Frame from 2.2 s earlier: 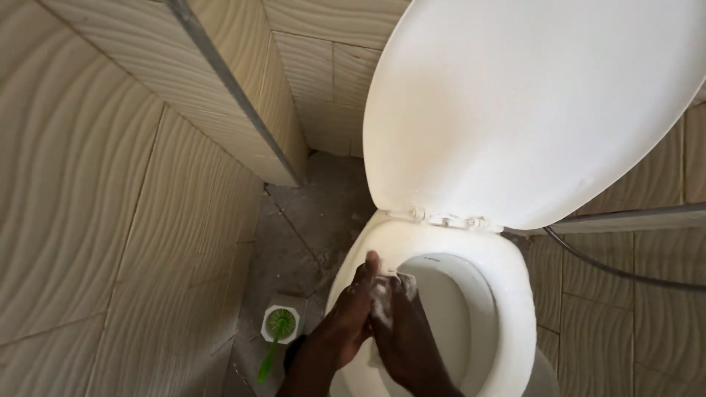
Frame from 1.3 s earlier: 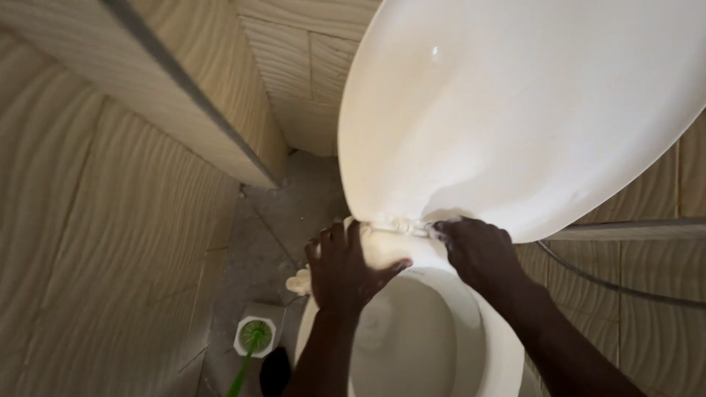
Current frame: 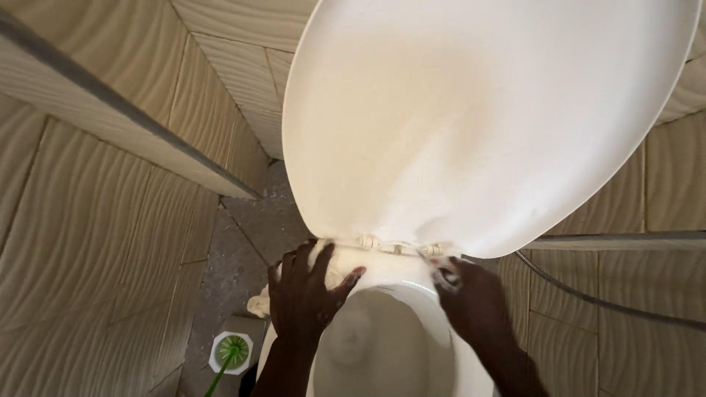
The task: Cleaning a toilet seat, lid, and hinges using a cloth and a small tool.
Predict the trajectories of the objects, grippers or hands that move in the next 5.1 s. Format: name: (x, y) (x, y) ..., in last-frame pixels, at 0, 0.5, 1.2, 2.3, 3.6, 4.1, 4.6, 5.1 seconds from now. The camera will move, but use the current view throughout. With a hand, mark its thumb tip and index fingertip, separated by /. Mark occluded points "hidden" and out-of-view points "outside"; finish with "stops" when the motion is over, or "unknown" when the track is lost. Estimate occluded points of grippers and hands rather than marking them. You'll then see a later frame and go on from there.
small thin scrubbing tool: (428, 261) (438, 260) (429, 255) (428, 252) (400, 270) (403, 267) (397, 266) (410, 269)
right hand: (438, 274)/(440, 269) (453, 268)/(454, 267) (446, 264)/(453, 269) (445, 256)/(449, 259) (403, 282)/(411, 276) (405, 277)/(409, 268) (400, 277)/(417, 267) (401, 280)/(403, 264)

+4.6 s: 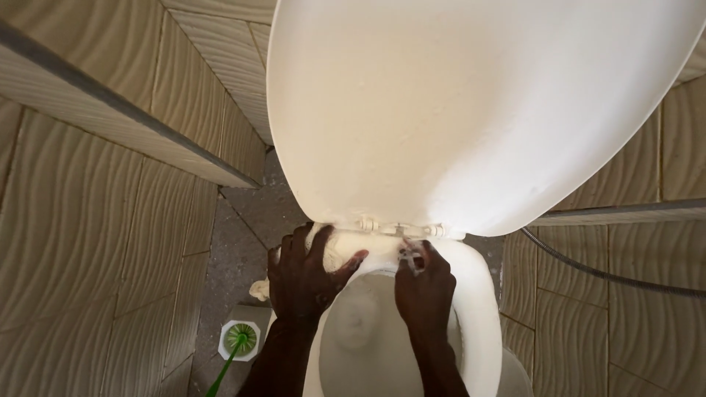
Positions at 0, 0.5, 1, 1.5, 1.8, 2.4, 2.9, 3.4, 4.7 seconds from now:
small thin scrubbing tool: (407, 245) (421, 248) (417, 244) (414, 246) (423, 249) (420, 242) (415, 246) (410, 245) (390, 247)
right hand: (411, 256)/(426, 246) (411, 259)/(413, 243) (420, 260)/(425, 243) (417, 263)/(423, 247) (419, 264)/(423, 250) (420, 260)/(425, 253) (415, 263)/(420, 248) (414, 261)/(419, 247) (399, 258)/(400, 247)

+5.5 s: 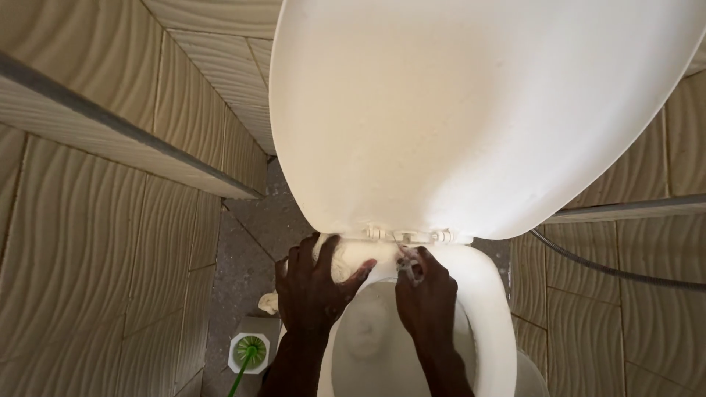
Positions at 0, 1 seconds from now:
small thin scrubbing tool: (402, 253) (429, 250)
right hand: (406, 266)/(411, 248) (429, 273)/(445, 252)

